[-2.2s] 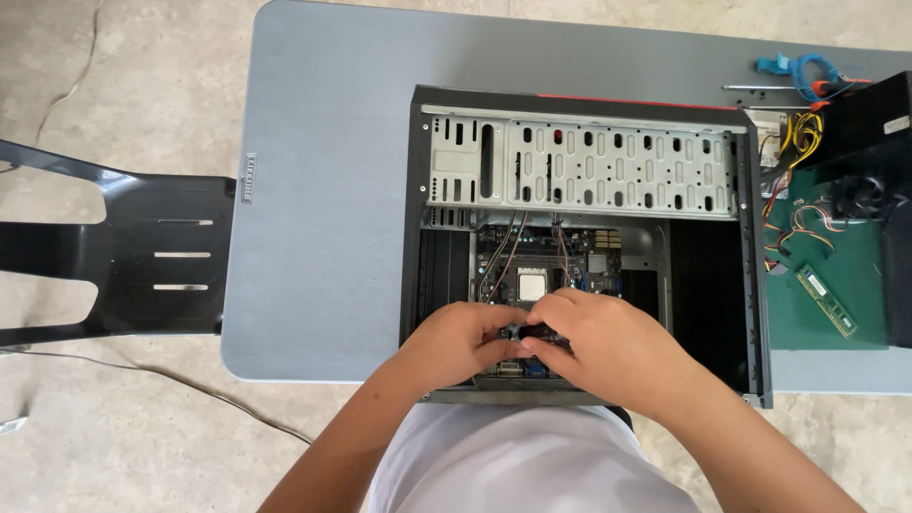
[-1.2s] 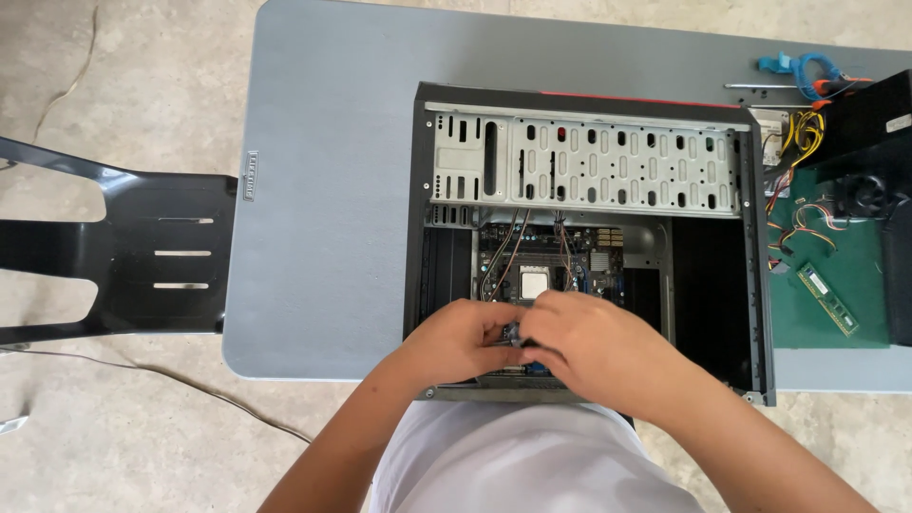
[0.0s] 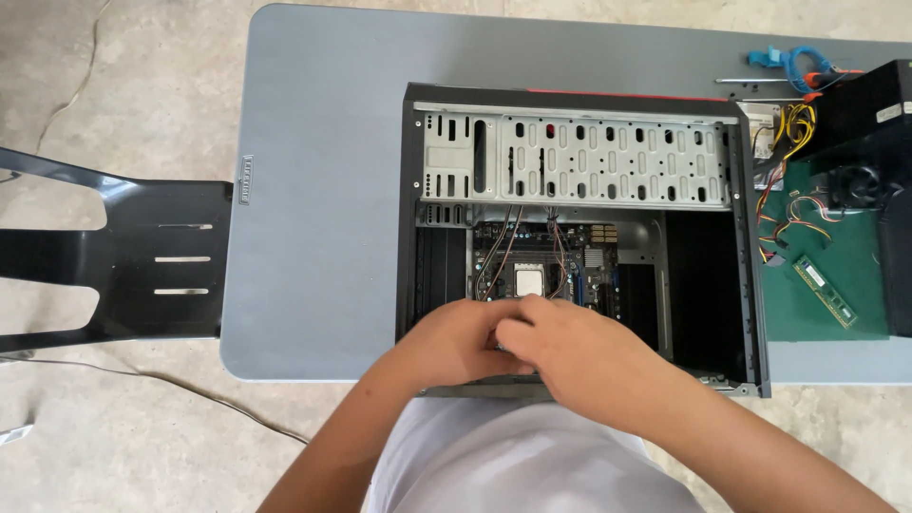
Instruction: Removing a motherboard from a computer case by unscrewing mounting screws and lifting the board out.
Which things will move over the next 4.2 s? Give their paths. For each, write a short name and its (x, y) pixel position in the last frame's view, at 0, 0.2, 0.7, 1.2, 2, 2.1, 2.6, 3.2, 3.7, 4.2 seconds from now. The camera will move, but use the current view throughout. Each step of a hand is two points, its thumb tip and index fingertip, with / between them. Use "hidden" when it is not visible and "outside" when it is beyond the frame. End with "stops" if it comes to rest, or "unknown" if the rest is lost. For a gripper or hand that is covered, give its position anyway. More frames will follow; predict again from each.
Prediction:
screwdriver with dark translucent handle: (499, 343) (502, 346) (506, 341) (511, 335) (508, 318) (511, 314) (551, 300) (753, 299) (784, 307) (751, 289)
left hand: (528, 368)/(539, 335) (494, 357)/(499, 353) (523, 370)/(535, 319) (520, 361)/(507, 337) (523, 338)/(505, 319) (529, 332)/(510, 316) (496, 350)/(481, 329) (471, 339)/(472, 331) (462, 335)/(470, 337) (529, 301)/(526, 309)
right hand: (555, 357)/(535, 362) (566, 362)/(543, 383) (506, 387)/(500, 345) (520, 349)/(514, 333) (513, 339)/(506, 305) (515, 334)/(506, 297) (563, 305)/(558, 267) (802, 307)/(815, 280) (834, 317)/(851, 295) (797, 296)/(827, 268)

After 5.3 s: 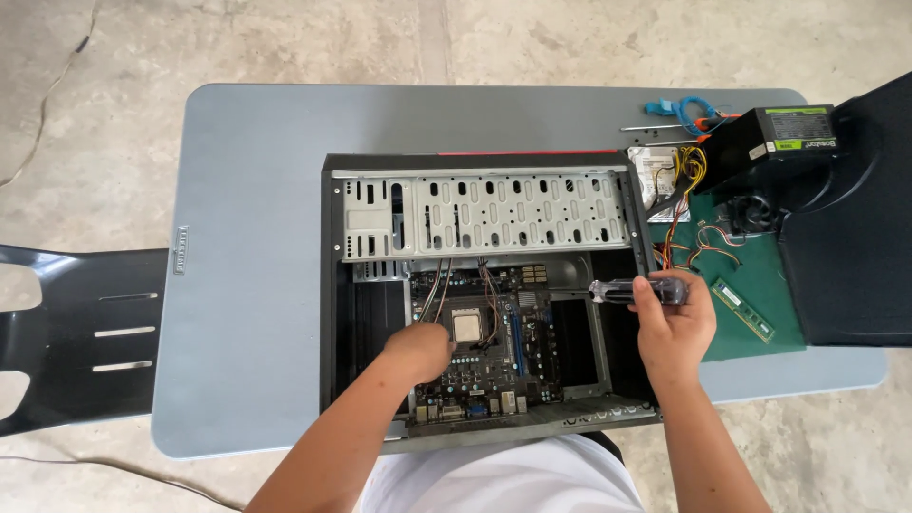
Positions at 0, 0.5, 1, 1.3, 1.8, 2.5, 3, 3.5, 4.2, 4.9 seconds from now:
screwdriver with dark translucent handle: (610, 291) (606, 293) (606, 292) (608, 293) (610, 296) (574, 285) (566, 282) (537, 270) (554, 259) (553, 252)
left hand: (451, 345)/(438, 364) (444, 345)/(443, 344) (440, 358)/(442, 351) (439, 359)/(437, 361) (476, 341)/(473, 361) (521, 212)/(541, 220) (516, 256)/(539, 250) (553, 280)/(550, 281) (566, 278)/(558, 275) (560, 264)/(552, 273)
right hand: (642, 281)/(657, 278) (635, 280)/(647, 279) (638, 280)/(650, 279) (643, 281)/(653, 280) (646, 282)/(657, 283) (583, 288)/(581, 275) (557, 295)/(570, 300) (570, 277)/(572, 286) (553, 269)/(562, 252) (553, 263)/(556, 246)

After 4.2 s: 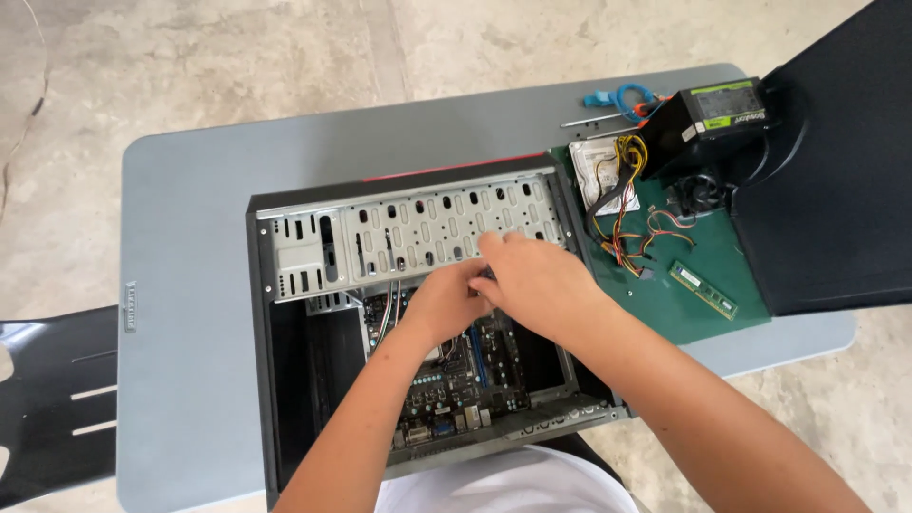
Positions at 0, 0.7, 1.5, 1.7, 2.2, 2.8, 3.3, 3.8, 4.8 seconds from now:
screwdriver with dark translucent handle: (484, 276) (484, 269) (491, 267) (495, 283) (487, 264) (485, 282) (481, 268) (491, 262) (420, 315)
left hand: (499, 294)/(494, 291) (493, 280)/(489, 289) (492, 282)/(490, 297) (496, 296)/(485, 301) (491, 287)/(485, 278) (489, 296)/(478, 303) (486, 290)/(476, 287) (496, 285)/(481, 272) (308, 300)/(313, 338)
right hand: (481, 288)/(490, 269) (481, 282)/(484, 263) (489, 280)/(505, 267) (487, 298)/(487, 290) (484, 277)/(500, 261) (490, 297)/(483, 285) (478, 283)/(476, 250) (494, 276)/(490, 246) (453, 306)/(473, 247)

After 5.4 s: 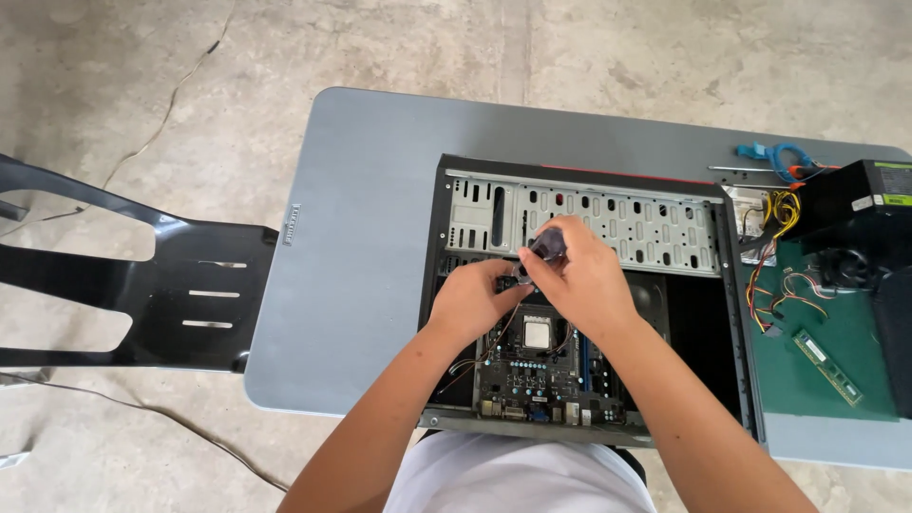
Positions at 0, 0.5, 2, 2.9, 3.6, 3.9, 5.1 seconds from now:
screwdriver with dark translucent handle: (533, 259) (524, 257) (520, 266) (519, 267) (525, 278) (520, 284) (510, 272)
right hand: (523, 252)/(542, 238) (519, 252)/(535, 238) (524, 271)/(523, 255) (512, 285)/(516, 258) (542, 276)/(524, 286) (529, 286)/(519, 279) (512, 287)/(508, 249)

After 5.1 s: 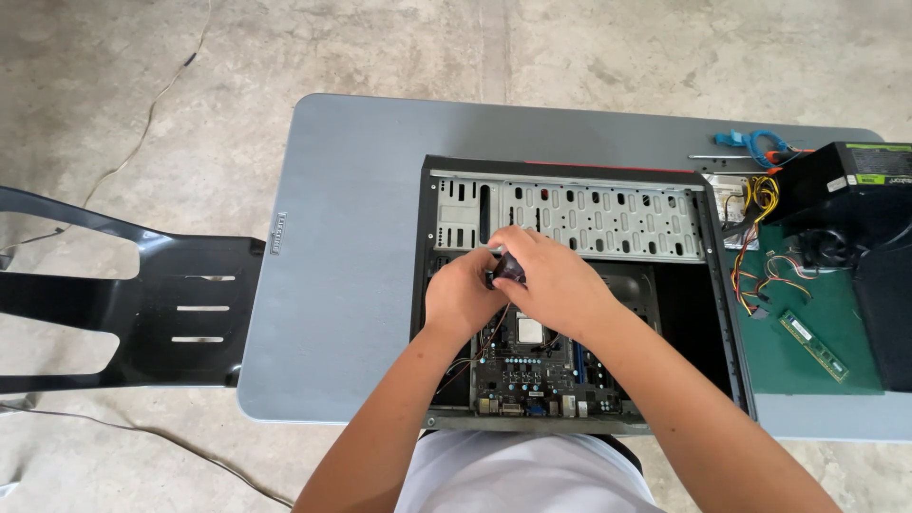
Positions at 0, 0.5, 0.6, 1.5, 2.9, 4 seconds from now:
screwdriver with dark translucent handle: (500, 268) (562, 258) (614, 258) (773, 369) (688, 316) (683, 321)
left hand: (505, 287)/(502, 277) (466, 244)/(484, 263) (453, 249)/(484, 271) (552, 285)/(541, 326) (714, 359)/(738, 349) (811, 390)/(823, 374)
right hand: (502, 283)/(496, 245) (572, 261)/(569, 219) (621, 268)/(648, 219) (823, 400)/(880, 375) (704, 345)/(703, 321) (753, 344)/(739, 345)

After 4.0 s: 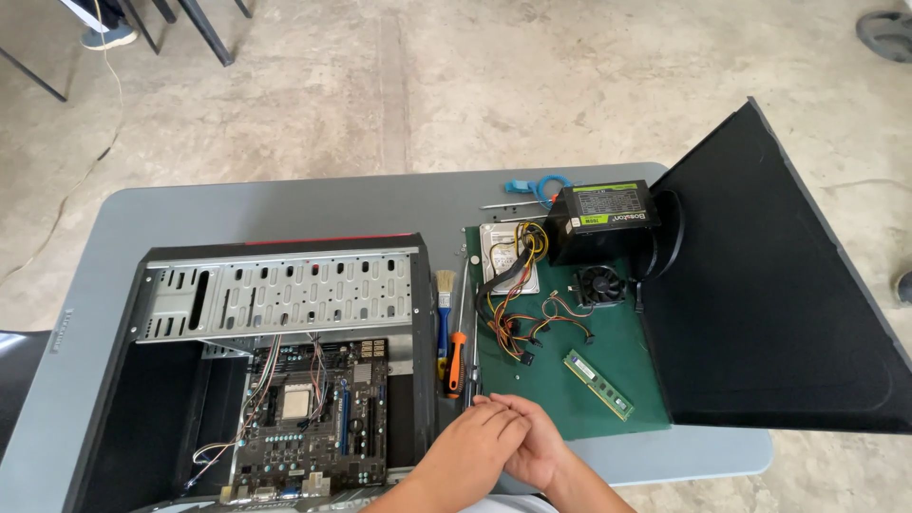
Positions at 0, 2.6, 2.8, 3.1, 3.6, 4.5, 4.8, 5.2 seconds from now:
handful of small screws: hidden hidden hidden (549, 425) (545, 428) (548, 431) (567, 401) (571, 395)
small dark screw: hidden hidden hidden hidden (540, 332) (526, 395) (518, 395) (516, 386)
left hand: (508, 446)/(522, 428) (512, 210)/(509, 212) (524, 186)/(521, 189) (539, 209)/(543, 209) (531, 296)/(572, 289) (525, 366)/(564, 334) (529, 370)/(544, 338) (526, 367)/(538, 334)

